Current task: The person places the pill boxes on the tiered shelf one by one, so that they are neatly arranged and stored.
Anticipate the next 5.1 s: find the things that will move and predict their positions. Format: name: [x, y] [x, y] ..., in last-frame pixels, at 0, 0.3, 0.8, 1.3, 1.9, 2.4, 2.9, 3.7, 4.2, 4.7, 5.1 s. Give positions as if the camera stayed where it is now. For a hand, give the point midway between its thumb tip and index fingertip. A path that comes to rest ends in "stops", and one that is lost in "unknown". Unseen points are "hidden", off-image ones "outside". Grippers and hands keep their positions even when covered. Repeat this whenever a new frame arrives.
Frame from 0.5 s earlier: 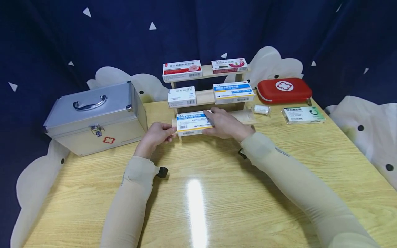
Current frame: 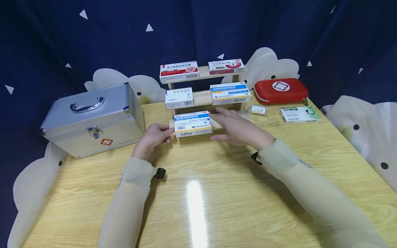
green and white pill box: [300, 114] [300, 114] [300, 114] [300, 114] [300, 115] [299, 115] [300, 121] [292, 119] [279, 123] [264, 127] [249, 126]
right hand: [212, 126] [230, 128] [288, 115] [309, 115] [309, 115] [310, 117] [310, 123] [304, 123] [290, 125] [276, 129] [262, 128]

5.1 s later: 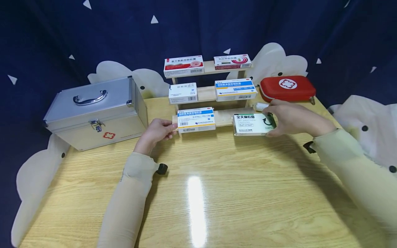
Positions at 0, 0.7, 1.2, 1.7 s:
green and white pill box: [254, 124] [246, 117] stops
right hand: [266, 126] [257, 119] stops

